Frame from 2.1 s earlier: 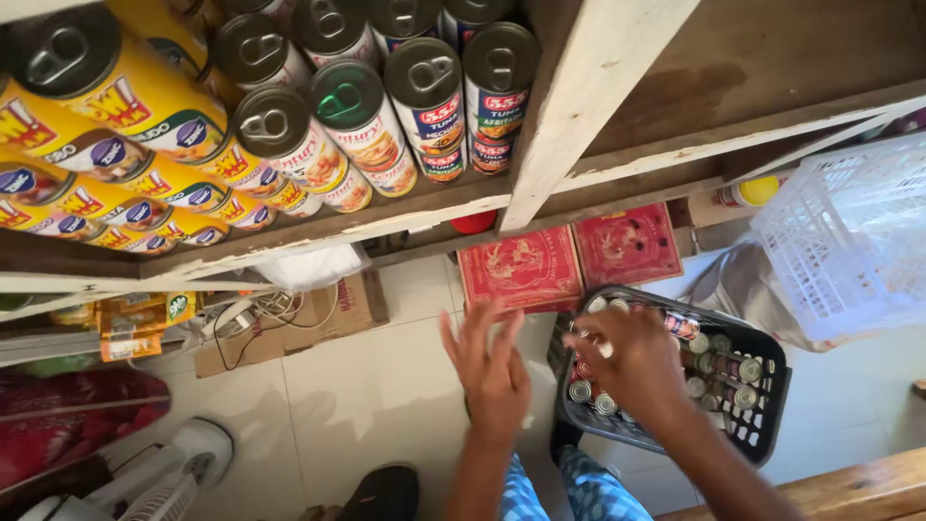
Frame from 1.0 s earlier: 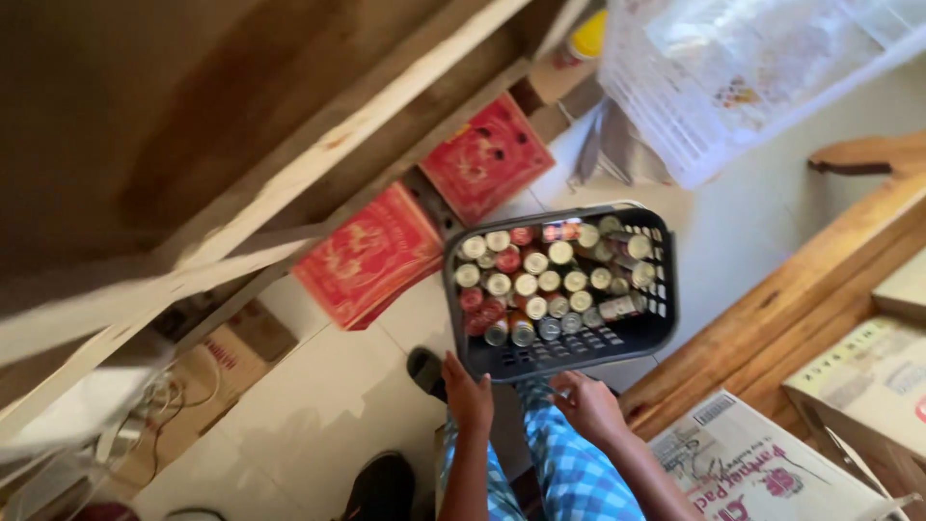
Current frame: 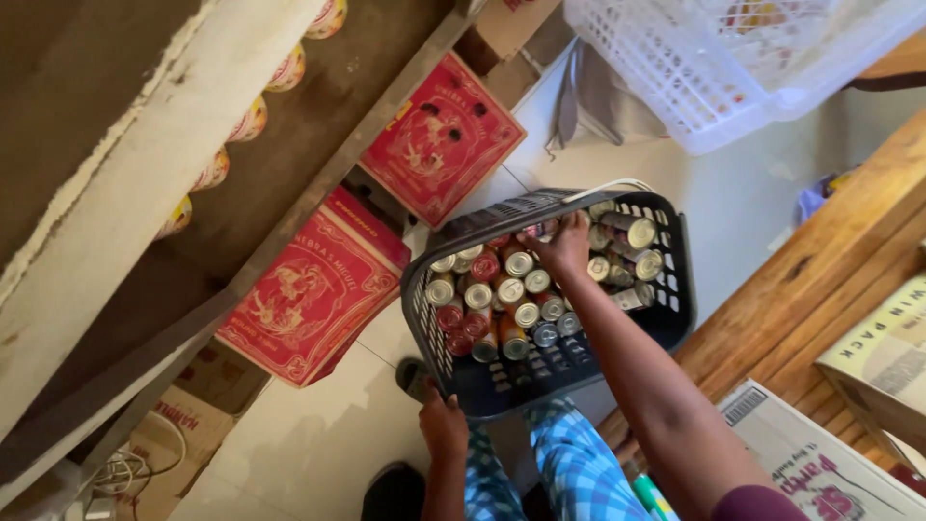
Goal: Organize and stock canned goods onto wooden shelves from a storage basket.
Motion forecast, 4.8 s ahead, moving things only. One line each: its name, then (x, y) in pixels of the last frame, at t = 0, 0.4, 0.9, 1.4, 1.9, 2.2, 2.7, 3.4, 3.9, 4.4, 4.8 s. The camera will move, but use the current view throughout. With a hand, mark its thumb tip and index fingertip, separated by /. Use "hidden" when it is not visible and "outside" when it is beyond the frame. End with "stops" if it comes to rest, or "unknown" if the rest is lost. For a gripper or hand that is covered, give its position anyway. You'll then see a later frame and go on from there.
555 tuna caldereta can: (538, 232) (540, 235) (523, 393) (516, 507) outside outside outside hidden hidden hidden hidden
left hand: (453, 394)/(428, 376) (458, 397)/(434, 377) (459, 396)/(421, 380) outside/(463, 514) outside outside outside outside unknown
right hand: (521, 238)/(559, 206) (517, 252)/(568, 224) (541, 389)/(530, 386) (539, 503)/(535, 467) outside outside outside unknown

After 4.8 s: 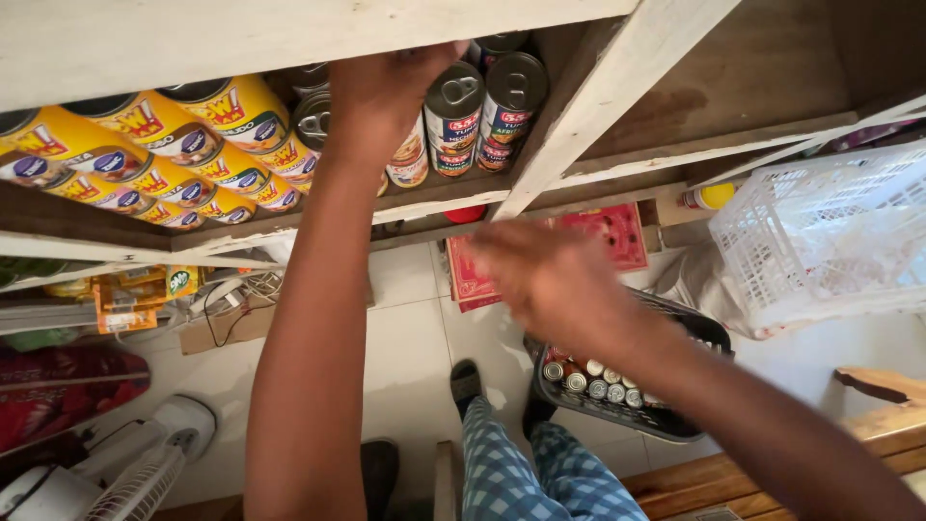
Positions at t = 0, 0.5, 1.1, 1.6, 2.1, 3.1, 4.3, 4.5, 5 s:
555 tuna caldereta can: hidden hidden hidden hidden hidden (673, 346) (607, 340) (606, 328) (598, 304)
left hand: (460, 41)/(442, 19) (504, 21)/(485, 9) (519, 13)/(503, 16) unknown
right hand: (505, 260)/(477, 236) (483, 343)/(466, 328) (545, 109)/(555, 4) (550, 106)/outside (614, 206)/(623, 202) (675, 360)/(695, 339) (646, 346)/(642, 313) (644, 330)/(648, 286) (652, 295)/(646, 288)

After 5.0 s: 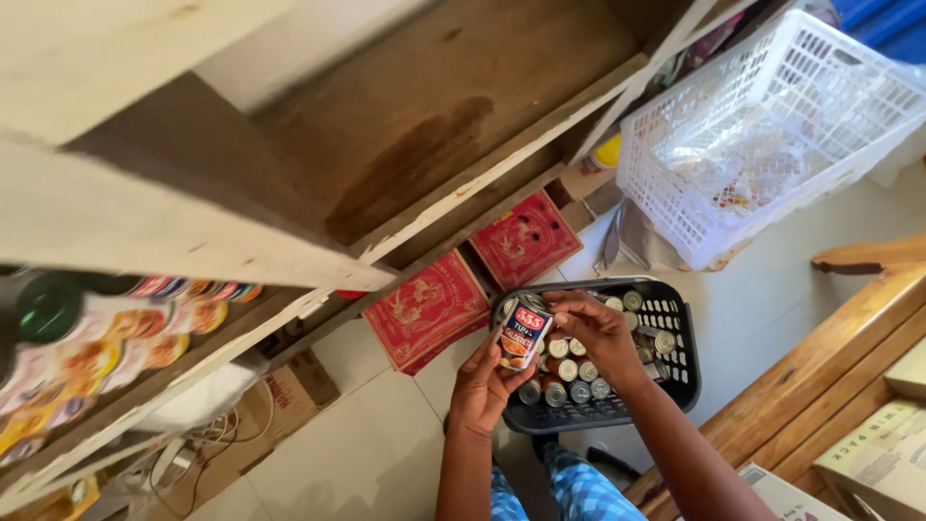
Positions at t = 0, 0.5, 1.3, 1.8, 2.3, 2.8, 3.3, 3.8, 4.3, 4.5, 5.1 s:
555 tuna caldereta can: (522, 334) (456, 376) outside hidden hidden hidden hidden hidden hidden hidden hidden
left hand: (495, 345)/(507, 324) (451, 390)/(453, 342) (137, 465)/(38, 399) outside (43, 196)/(34, 174) (67, 200)/(41, 173) (67, 202)/(34, 169) (37, 204)/(9, 172) (37, 207)/outside (39, 225)/outside (405, 398)/(394, 371)
right hand: (560, 318)/(552, 312) (501, 346)/(494, 326) (68, 489)/(18, 493) outside (265, 509)/(234, 511) (239, 482)/(209, 474) (52, 378)/(23, 250) (94, 270)/(92, 184) (99, 291)/(68, 202) (142, 391)/(53, 325) (474, 419)/(454, 388)

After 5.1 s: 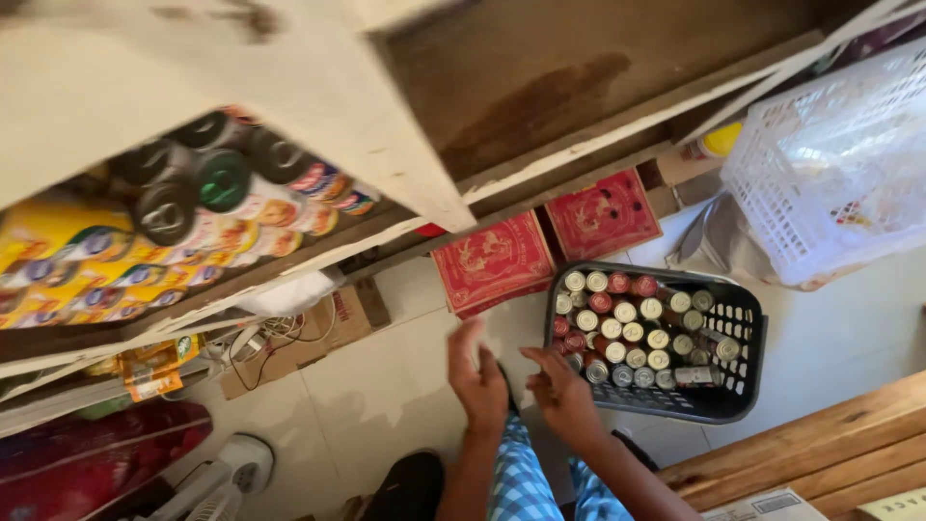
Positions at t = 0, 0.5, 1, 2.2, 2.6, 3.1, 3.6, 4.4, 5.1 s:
555 tuna afritada can: (719, 346) (719, 346) (719, 346) (597, 375) (534, 349) (347, 357) (236, 320) (185, 131) hidden
left hand: (481, 347)/(478, 320) (526, 391)/(517, 364) (524, 384)/(508, 352) (590, 383)/(590, 328) (531, 381)/(504, 327) (383, 381)/(336, 342) (271, 352)/(195, 295) (216, 158)/(134, 122) unknown
right hand: (536, 383)/(525, 350) (602, 394)/(603, 373) (671, 364)/(674, 373) (615, 355)/(604, 359) (528, 350)/(552, 343) (346, 414)/(326, 386) (239, 387)/(187, 381) (189, 164)/(136, 147) unknown

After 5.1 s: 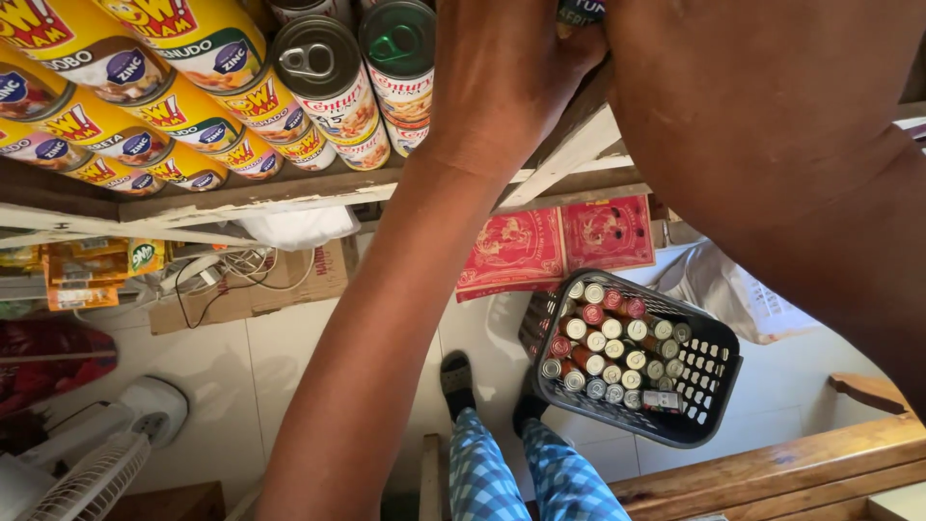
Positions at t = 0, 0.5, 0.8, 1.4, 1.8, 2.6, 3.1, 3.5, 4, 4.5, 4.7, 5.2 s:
555 tuna afritada can: (663, 401) (663, 401) (663, 401) (663, 401) (663, 401) (663, 401) (668, 414) (668, 405) (661, 402) (659, 389) (668, 379) (573, 345)

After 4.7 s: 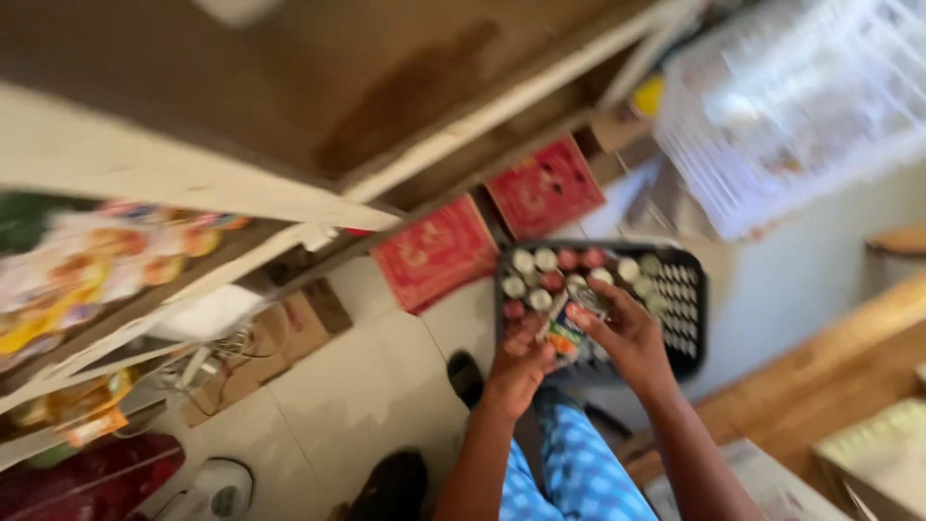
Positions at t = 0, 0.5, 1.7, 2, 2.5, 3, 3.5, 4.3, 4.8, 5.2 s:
555 tuna afritada can: (570, 324) (307, 390) outside outside outside outside hidden hidden hidden hidden
left hand: (547, 344)/(555, 312) (346, 438)/(288, 357) (11, 182)/outside (15, 176)/outside (43, 174)/outside (60, 283)/outside (497, 378)/(489, 364) (493, 364)/(481, 348) stops
right hand: (579, 319)/(590, 288) (337, 420)/(324, 331) outside outside outside (405, 360)/(377, 337) (525, 388)/(519, 377) (600, 383)/(598, 376) (604, 376)/(614, 363) (640, 367)/(655, 356)

